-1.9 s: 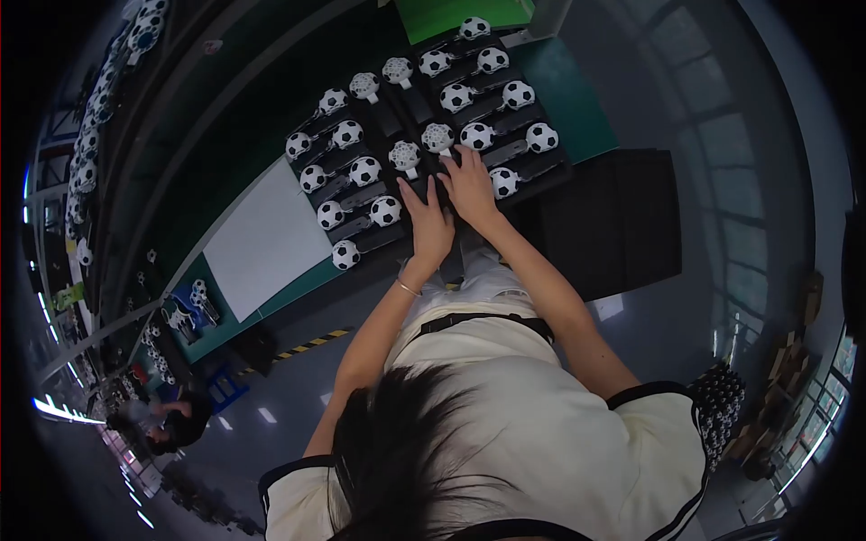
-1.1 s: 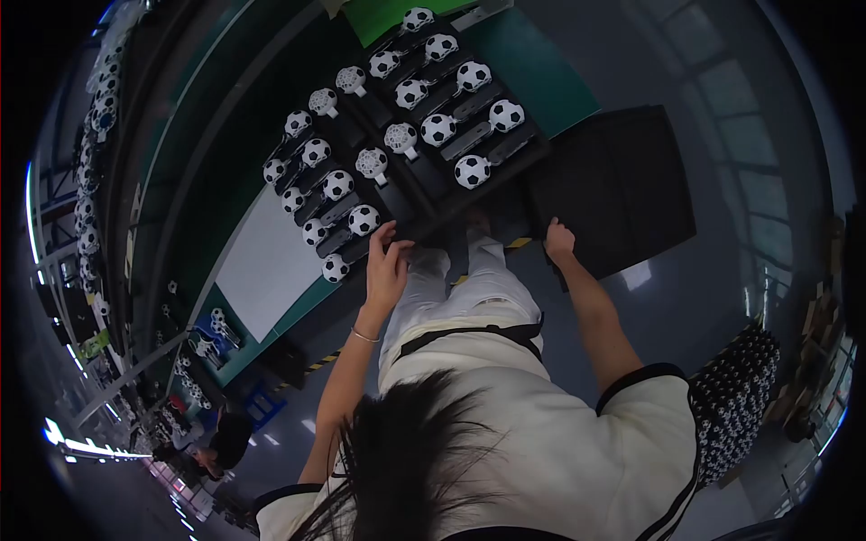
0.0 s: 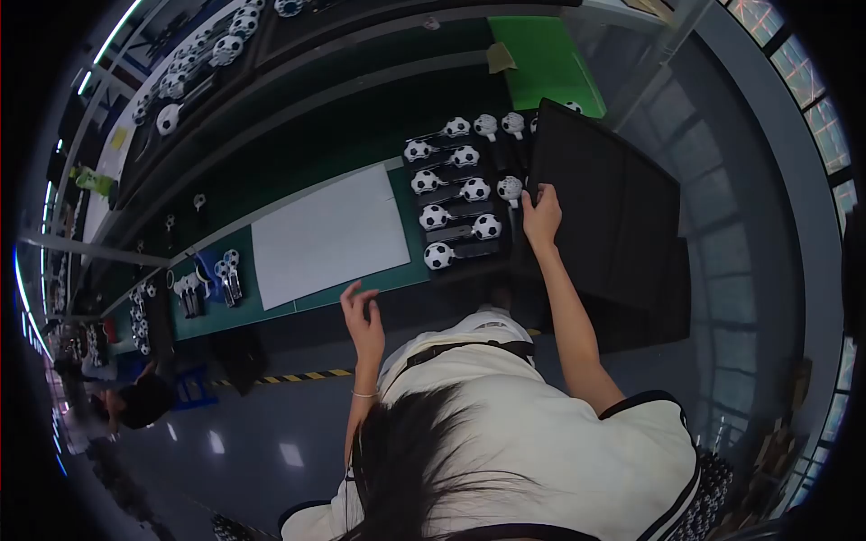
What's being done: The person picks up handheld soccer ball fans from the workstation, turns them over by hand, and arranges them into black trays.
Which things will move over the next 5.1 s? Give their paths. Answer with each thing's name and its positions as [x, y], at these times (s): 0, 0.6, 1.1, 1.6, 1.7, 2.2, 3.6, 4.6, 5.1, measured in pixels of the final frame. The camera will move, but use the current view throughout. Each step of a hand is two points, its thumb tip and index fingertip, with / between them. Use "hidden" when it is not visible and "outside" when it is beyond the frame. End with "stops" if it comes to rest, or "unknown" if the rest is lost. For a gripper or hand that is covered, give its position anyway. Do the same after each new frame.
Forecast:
black tray: [602, 206] [512, 178] [515, 179] [511, 191] stops
soccer ball fan with blue center: [169, 227] [169, 227] [169, 227] [169, 227] [169, 227] [169, 227] [157, 266] [343, 305] [471, 187]
soccer ball fan with grey center: [199, 208] [199, 208] [199, 208] [199, 208] [199, 208] [199, 208] [183, 275] [384, 348] [519, 217]
left hand: [371, 303]/[375, 295] [305, 377]/[302, 369] [250, 339]/[250, 331] [234, 322]/[233, 313] [228, 317]/[228, 308] [178, 302]/[178, 296] [169, 260]/[179, 251] [334, 281]/[373, 284] [453, 207]/[468, 171]
right hand: [522, 195]/[535, 190] [413, 212]/[424, 202] [414, 213]/[424, 204] [360, 211]/[364, 195] [312, 215]/[314, 203] [219, 211]/[229, 193] [198, 273]/[196, 255] [432, 367]/[382, 326] [507, 240]/[554, 221]

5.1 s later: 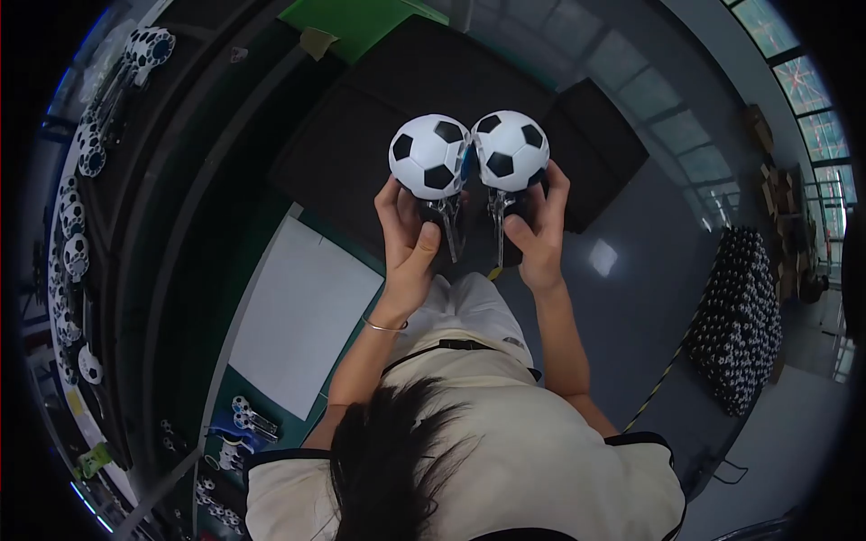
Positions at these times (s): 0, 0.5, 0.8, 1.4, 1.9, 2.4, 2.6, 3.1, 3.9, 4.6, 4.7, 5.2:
soccer ball fan with blue center: [436, 185] [412, 108] [411, 42] [410, 23] stops
soccer ball fan with grey center: [507, 181] [491, 91] [465, 63] [415, 38] stops
soccer ball fan with blue center: [175, 436] [175, 436] [175, 436] [175, 436] [175, 436] [175, 436] [175, 436] [175, 436] [229, 361] [256, 338] [259, 330] [269, 288]
soccer ball fan with grey center: hidden hidden hidden hidden [173, 436] [173, 436] [173, 436] [173, 436] [178, 419] [174, 461] [176, 466] [173, 441]
left hand: [431, 219]/[405, 167] [398, 121]/[430, 101] [414, 55]/[405, 59] [350, 174]/[325, 175] [346, 220]/[339, 240] [387, 385]/[378, 381] [357, 432]/[352, 428] [261, 471]/[256, 466] [192, 423]/[185, 428] [177, 469]/[175, 457] [179, 474]/[176, 461] [175, 454]/[167, 435]
right hand: [511, 213]/[530, 157] [516, 83]/[473, 101] [477, 78]/[466, 66] [429, 36]/[414, 28] [404, 107]/[391, 97] [363, 248]/[349, 241] [350, 245]/[339, 240] [201, 392]/[196, 386] [181, 440]/[180, 431] [177, 433]/[177, 445] [179, 431]/[179, 445] [178, 403]/[176, 420]

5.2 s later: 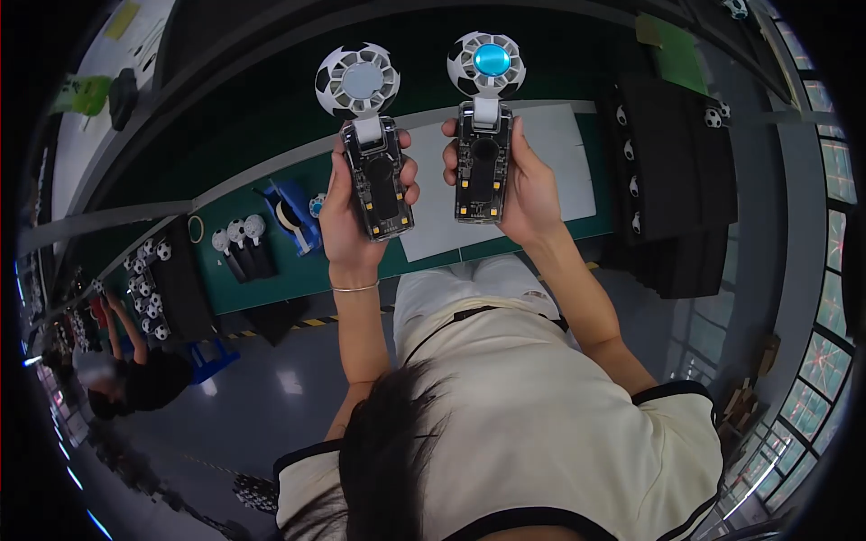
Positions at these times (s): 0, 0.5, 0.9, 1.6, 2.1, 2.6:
soccer ball fan with blue center: [484, 124] [653, 92] [752, 152] [728, 155] [733, 141] [732, 135]
soccer ball fan with grey center: [371, 135] [574, 83] [701, 128] [693, 143] [674, 161] [653, 170]
left hand: [329, 154]/[361, 117] [582, 111]/[537, 68] [684, 121]/[694, 125] [680, 138]/[683, 141] [657, 160]/[661, 159] [633, 174]/[636, 169]
right hand: [523, 116]/[453, 120] [634, 120]/[626, 87] [731, 154]/[710, 140] [717, 160]/[716, 148] [725, 134]/[722, 143] [720, 130]/[726, 139]

